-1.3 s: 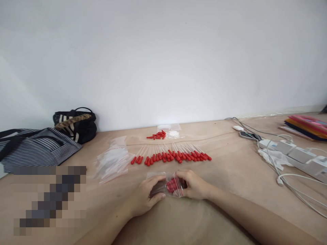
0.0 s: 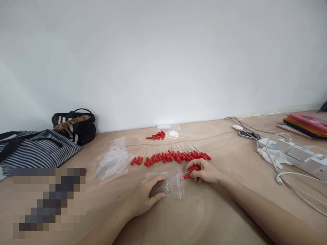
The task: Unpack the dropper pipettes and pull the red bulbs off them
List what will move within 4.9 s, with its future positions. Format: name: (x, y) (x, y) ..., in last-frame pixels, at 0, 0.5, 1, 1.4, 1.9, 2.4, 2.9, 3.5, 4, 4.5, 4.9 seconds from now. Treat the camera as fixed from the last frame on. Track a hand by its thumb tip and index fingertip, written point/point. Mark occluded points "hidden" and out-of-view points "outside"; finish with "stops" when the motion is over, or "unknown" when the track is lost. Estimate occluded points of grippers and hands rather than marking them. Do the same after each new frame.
clear zip bag: (167, 184) (167, 184) (162, 184) (160, 185) (156, 190) (159, 184) (158, 180) (103, 166) (100, 187) stops
bunch of red-bulb pipettes: (190, 171) (194, 167) (217, 145) (211, 151) (211, 156) stops
left hand: (163, 195)/(167, 179) (162, 195)/(167, 179) (157, 194)/(162, 180) (153, 192)/(149, 181) (147, 194)/(141, 183) (155, 191)/(151, 181) (151, 182)/(148, 169) (108, 153)/(108, 150) (175, 166)/(173, 153) (168, 161)/(171, 157) (167, 161)/(168, 158)
right hand: (189, 177)/(186, 172) (189, 173)/(188, 170) (212, 147)/(211, 146) (207, 149)/(207, 149) (213, 144)/(210, 148) (174, 204)/(163, 197) (176, 208)/(168, 199) (177, 209)/(167, 194) (175, 205)/(168, 195) stops

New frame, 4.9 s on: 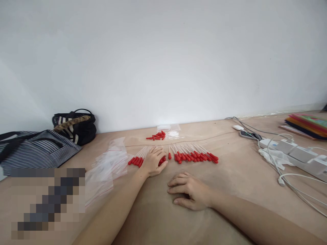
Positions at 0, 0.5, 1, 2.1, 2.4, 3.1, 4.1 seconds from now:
red rubber bulb: (170, 156) (170, 156) (163, 174) (164, 180) (165, 180) (120, 161) (115, 169)
clear glass pipette tube: (169, 148) (169, 146) (175, 167) (171, 180) (171, 180) (178, 154) (168, 150)
left hand: (167, 161)/(168, 159) (172, 156)/(170, 152) (159, 174)/(161, 175) (165, 180)/(162, 187) (164, 180)/(163, 186) (122, 162)/(125, 158) (164, 157)/(167, 156)
right hand: (175, 206)/(167, 195) (175, 206)/(168, 195) (179, 179)/(177, 171) (173, 179)/(174, 183) (174, 179)/(175, 183) (184, 159)/(178, 154) (172, 159)/(173, 157)

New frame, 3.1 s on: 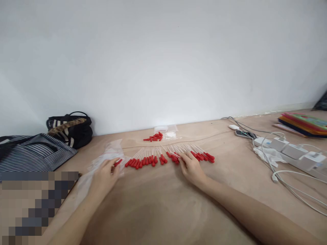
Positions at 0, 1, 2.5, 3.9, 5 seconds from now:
red rubber bulb: (117, 163) (112, 172) stops
clear glass pipette tube: (175, 155) (165, 151) hidden hidden hidden
red rubber bulb: (164, 159) (165, 160) (158, 168) (158, 177) (103, 169)
clear glass pipette tube: (161, 150) (161, 150) (171, 162) (174, 170) (166, 156)
left hand: (119, 165)/(122, 160) (162, 158)/(165, 157) (155, 171)/(159, 169) (155, 178)/(162, 174) (109, 165)/(105, 166)
right hand: (181, 160)/(175, 155) (170, 160)/(171, 158) (180, 172)/(177, 161) (182, 173)/(174, 168) (169, 158)/(169, 160)

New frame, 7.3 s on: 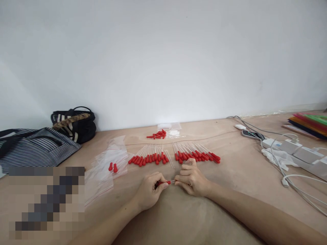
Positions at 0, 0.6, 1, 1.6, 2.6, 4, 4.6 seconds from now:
red rubber bulb: (166, 182) (155, 176) (124, 163) hidden (118, 165) stops
clear glass pipette tube: (174, 181) (177, 173) (173, 156) (169, 156) hidden hidden hidden
red rubber bulb: hidden hidden hidden hidden (185, 158) (167, 179) (169, 181)
clear glass pipette tube: hidden hidden hidden hidden (179, 148) (175, 177) (176, 180)
left hand: (166, 183)/(164, 189) (159, 177)/(159, 181) (129, 162)/(129, 158) (136, 165)/(132, 162) (153, 180)/(154, 180) (169, 181)/(172, 179) (167, 179)/(166, 186)
right hand: (175, 183)/(176, 183) (180, 175)/(177, 175) (177, 158)/(175, 160) (172, 159)/(171, 159) (182, 156)/(183, 158) (175, 179)/(173, 176) (176, 180)/(176, 181)

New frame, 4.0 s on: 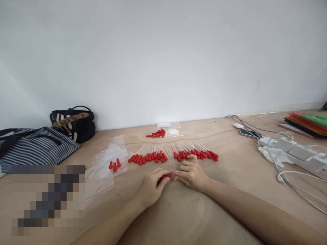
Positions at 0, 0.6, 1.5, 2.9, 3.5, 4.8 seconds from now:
red rubber bulb: (166, 176) (168, 178) (123, 161) (97, 159) stops
clear glass pipette tube: (175, 175) (175, 177) (174, 153) hidden hidden hidden
red rubber bulb: (165, 157) (165, 157) (165, 157) (164, 157) (164, 177) (149, 168)
clear glass pipette tube: (161, 148) (161, 148) (161, 148) (161, 147) (173, 176) (175, 156)
left hand: (168, 178)/(172, 176) (167, 177)/(166, 183) (130, 160)/(130, 157) (162, 152)/(159, 155) (160, 179)/(162, 178) (148, 169)/(152, 165)
right hand: (174, 176)/(172, 174) (175, 177)/(176, 178) (178, 155)/(173, 157) (188, 166)/(185, 167) (173, 177)/(171, 173) (181, 160)/(175, 157)

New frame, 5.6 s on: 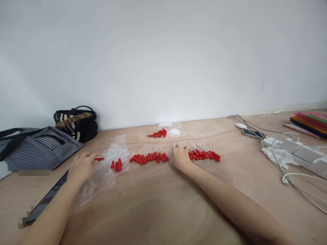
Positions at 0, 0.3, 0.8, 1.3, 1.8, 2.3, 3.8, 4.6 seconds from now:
red rubber bulb: (99, 159) (99, 160) (107, 165) (120, 167) (113, 171) stops
red rubber bulb: hidden (166, 156) (166, 156) (166, 156) hidden hidden (154, 174) (107, 159)
clear glass pipette tube: hidden (163, 148) (163, 148) (163, 148) hidden hidden (178, 175) (174, 153)
right hand: (175, 155)/(174, 157) (174, 155)/(173, 156) (191, 159)/(188, 160) (194, 160)/(191, 161) (194, 161)/(191, 162) (194, 161)/(190, 162) (182, 175)/(183, 179) (176, 154)/(176, 155)

